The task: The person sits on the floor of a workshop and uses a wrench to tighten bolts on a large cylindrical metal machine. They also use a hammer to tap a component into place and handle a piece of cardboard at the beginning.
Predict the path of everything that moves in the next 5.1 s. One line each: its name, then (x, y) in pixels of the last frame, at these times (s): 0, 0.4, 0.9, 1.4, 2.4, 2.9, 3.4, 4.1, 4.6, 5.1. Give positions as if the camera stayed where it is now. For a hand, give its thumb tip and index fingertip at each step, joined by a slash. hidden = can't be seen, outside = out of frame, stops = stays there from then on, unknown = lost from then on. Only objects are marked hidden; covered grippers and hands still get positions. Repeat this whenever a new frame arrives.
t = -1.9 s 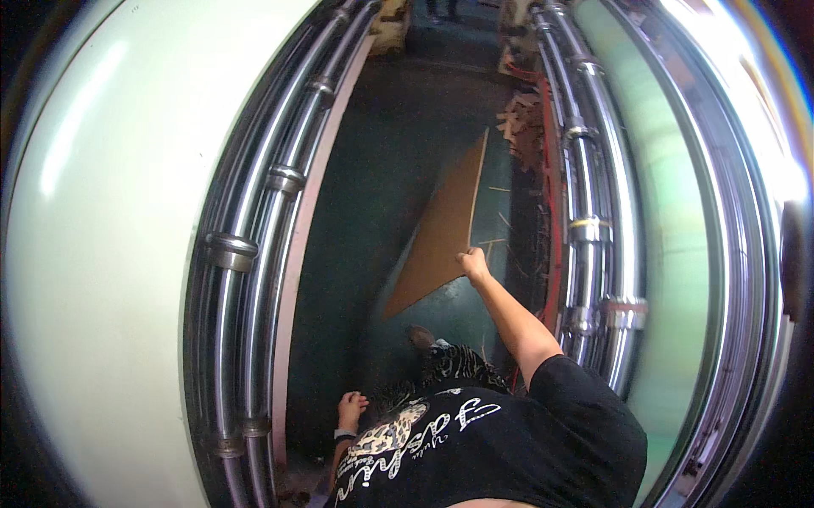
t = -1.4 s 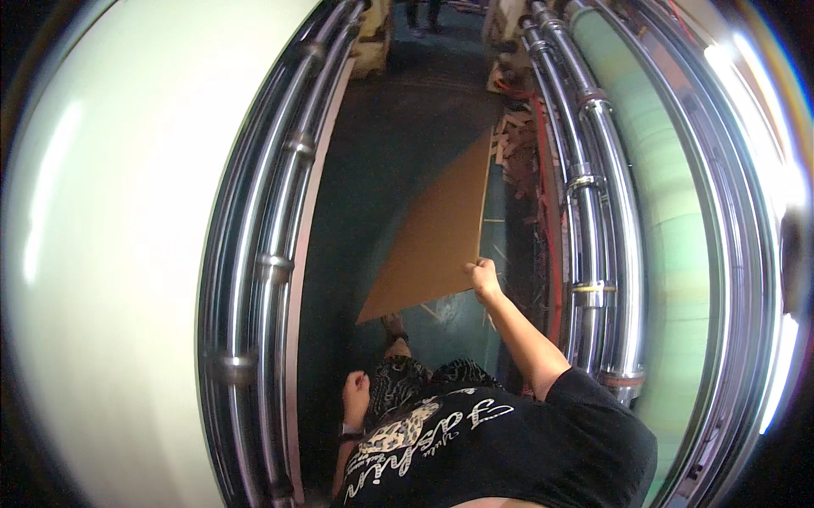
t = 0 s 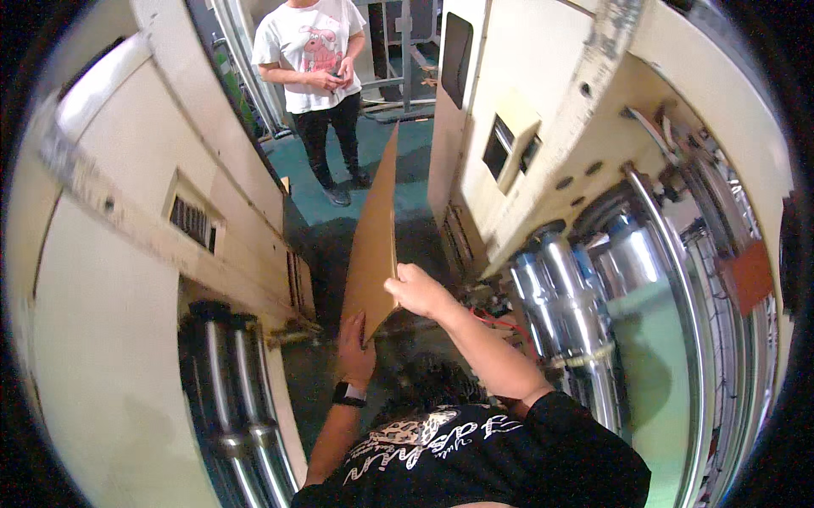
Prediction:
brown cardboard sheet: (374, 241) (358, 100) (365, 55) (372, 41) (418, 56) (418, 56) hidden hidden hidden hidden
left hand: (366, 338)/(360, 315) (344, 195)/(342, 184) (348, 123)/(346, 122) (339, 113)/(337, 117) (539, 92)/(538, 94) (569, 128)/(568, 129) (632, 225)/(630, 224) (659, 305)/(657, 304) (668, 395)/(666, 394) (635, 463)/(633, 462)
right hand: (382, 285)/(385, 291) (351, 130)/(361, 144) (352, 75)/(356, 88) (400, 130)/(402, 134) (517, 140)/(513, 139) (586, 167)/(583, 168) (569, 201)/(568, 199) (632, 351)/(621, 356) (627, 393)/(623, 390) (607, 468)/(603, 468)

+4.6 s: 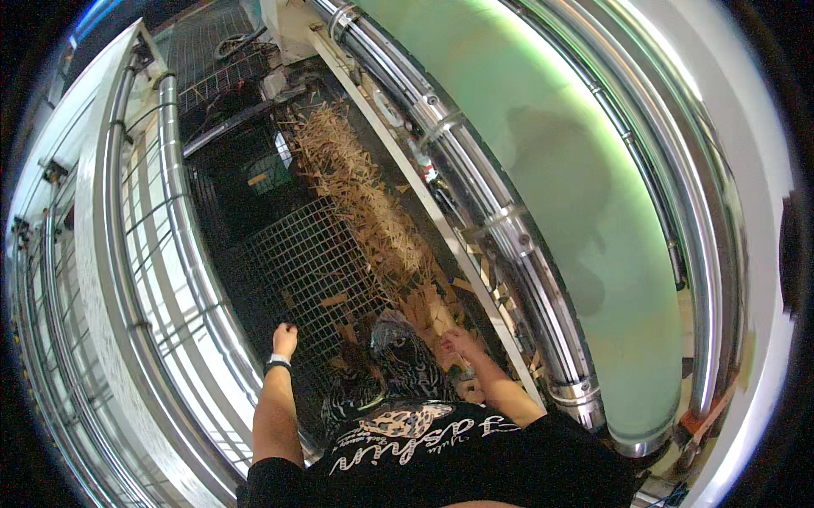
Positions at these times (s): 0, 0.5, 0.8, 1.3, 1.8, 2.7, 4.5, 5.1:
long steel hex key wrench: hidden hidden hidden (406, 106) (405, 117) (402, 143) (396, 135) (397, 135)
left hand: (289, 330)/(288, 331) (341, 204)/(340, 207) (369, 144)/(371, 137) (391, 141)/(393, 132) (385, 141)/(387, 134) (388, 134)/(390, 127) (381, 135)/(384, 132) (386, 139)/(387, 136)
right hand: (439, 334)/(439, 337) (394, 210)/(398, 211) (387, 141)/(391, 134) (404, 110)/(408, 110) (401, 107)/(412, 104) (402, 140)/(400, 142) (411, 139)/(393, 137) (411, 141)/(393, 138)

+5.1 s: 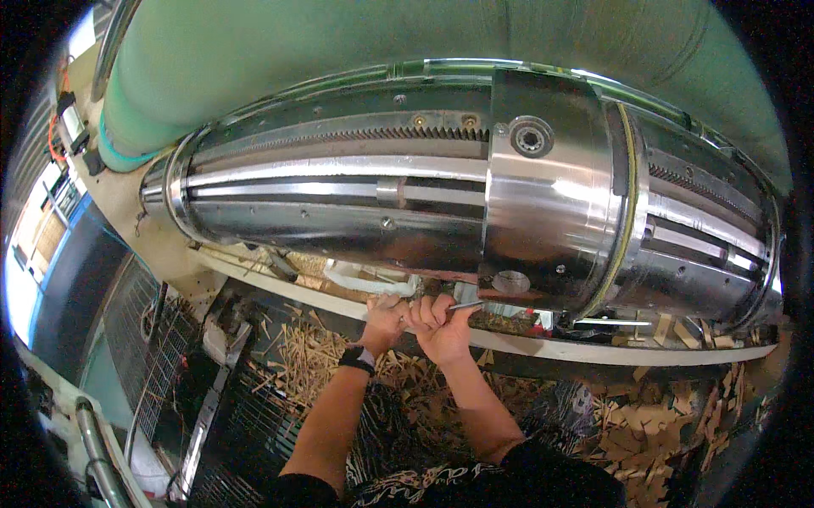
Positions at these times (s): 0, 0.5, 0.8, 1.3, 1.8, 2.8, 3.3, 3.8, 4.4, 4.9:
long steel hex key wrench: (445, 310) (448, 313) (507, 333) (522, 324) (489, 336) (463, 307) (485, 333) (471, 318) (471, 320) (457, 296)
right hand: (481, 297)/(442, 321) (482, 299)/(445, 324) (527, 348)/(519, 377) (522, 336)/(519, 336) (493, 323)/(488, 324) (488, 300)/(473, 301) (493, 324)/(485, 326) (484, 307)/(472, 310) (487, 310)/(475, 308) (481, 290)/(454, 288)

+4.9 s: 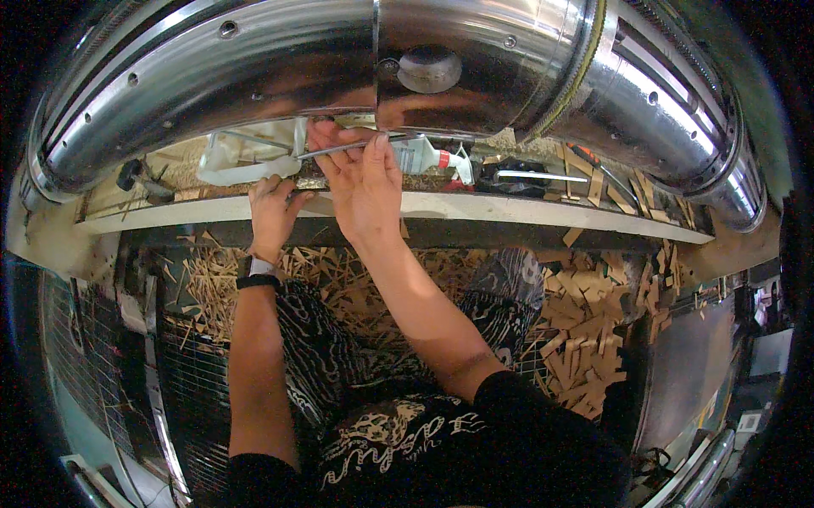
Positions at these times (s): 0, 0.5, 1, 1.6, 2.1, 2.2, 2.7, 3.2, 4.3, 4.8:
long steel hex key wrench: (354, 145) (358, 148) (360, 162) (457, 172) (515, 197) (515, 192) (470, 179) (433, 164) (470, 208) (458, 197)
left hand: (308, 193)/(293, 189) (309, 195)/(295, 192) (306, 201)/(293, 194) (303, 197)/(290, 190) (310, 193)/(297, 188) (311, 194)/(297, 186) (311, 195)/(299, 179) (446, 166)/(449, 158) (471, 261)/(492, 200) (455, 240)/(456, 195)
right hand: (384, 134)/(349, 136) (398, 141)/(354, 154) (405, 147)/(356, 179) (489, 181)/(487, 197) (502, 186)/(488, 186) (480, 181)/(475, 175) (433, 157)/(437, 149) (420, 175)/(418, 143) (420, 183)/(423, 155) (419, 175)/(420, 149)

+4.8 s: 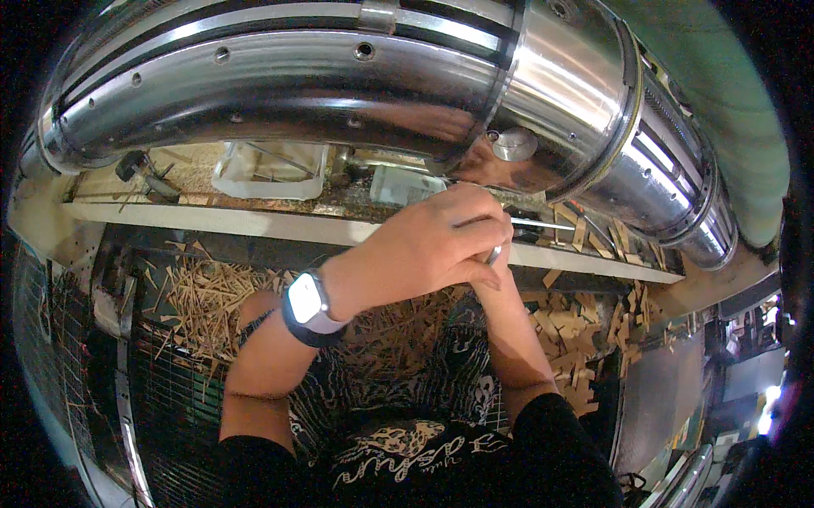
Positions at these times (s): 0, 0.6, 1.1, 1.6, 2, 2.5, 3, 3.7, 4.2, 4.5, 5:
long steel hex key wrench: (487, 241) (463, 223) (430, 210) (393, 223) (452, 273) (310, 201) (300, 202) (299, 196) (300, 204) (402, 235) (510, 244)
left hand: (491, 277)/(499, 242) (468, 229)/(485, 225) (464, 213)/(458, 212) (418, 221)/(423, 219) (463, 294)/(476, 279) (345, 201)/(338, 199) (331, 212)/(323, 194) (328, 210)/(320, 198) (336, 212)/(337, 202) (393, 249)/(401, 234) (522, 274)/(537, 253)
right hand: (447, 219)/(449, 196) (434, 222)/(435, 195) (426, 225)/(426, 198) (390, 222)/(380, 188) (533, 272)/(536, 247) (674, 194)/(683, 115) (685, 238)/(697, 145) (685, 235)/(692, 132) (441, 283)/(441, 263) (420, 257)/(428, 240) (526, 273)/(545, 256)

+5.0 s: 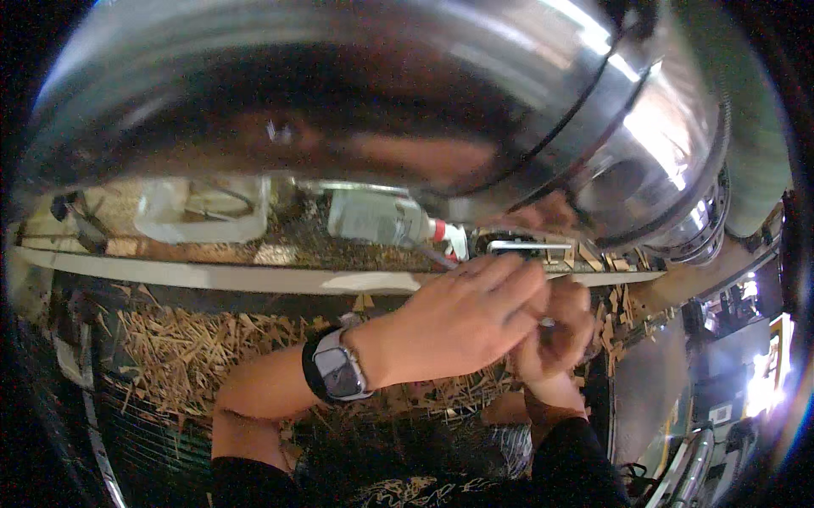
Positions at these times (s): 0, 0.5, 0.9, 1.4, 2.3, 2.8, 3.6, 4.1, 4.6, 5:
long steel hex key wrench: (490, 290) (586, 315) (574, 309) (562, 298) (553, 319) (522, 287) (509, 319) (701, 305) (624, 255) (642, 254)
left hand: (511, 331)/(530, 300) (594, 343)/(608, 327) (585, 317)/(598, 305) (565, 307)/(583, 280) (377, 272)/(366, 260) (379, 267)/(367, 263) (380, 269)/(365, 260) (383, 282)/(369, 271) (343, 292)/(342, 265) (310, 278)/(298, 264)
right hand: (514, 322)/(542, 302) (572, 361)/(622, 338) (578, 361)/(619, 312) (607, 355)/(602, 312) (632, 411)/(605, 352) (616, 348)/(580, 301) (507, 369)/(501, 267) (694, 316)/(686, 291) (653, 246)/(641, 221) (660, 251)/(658, 245)

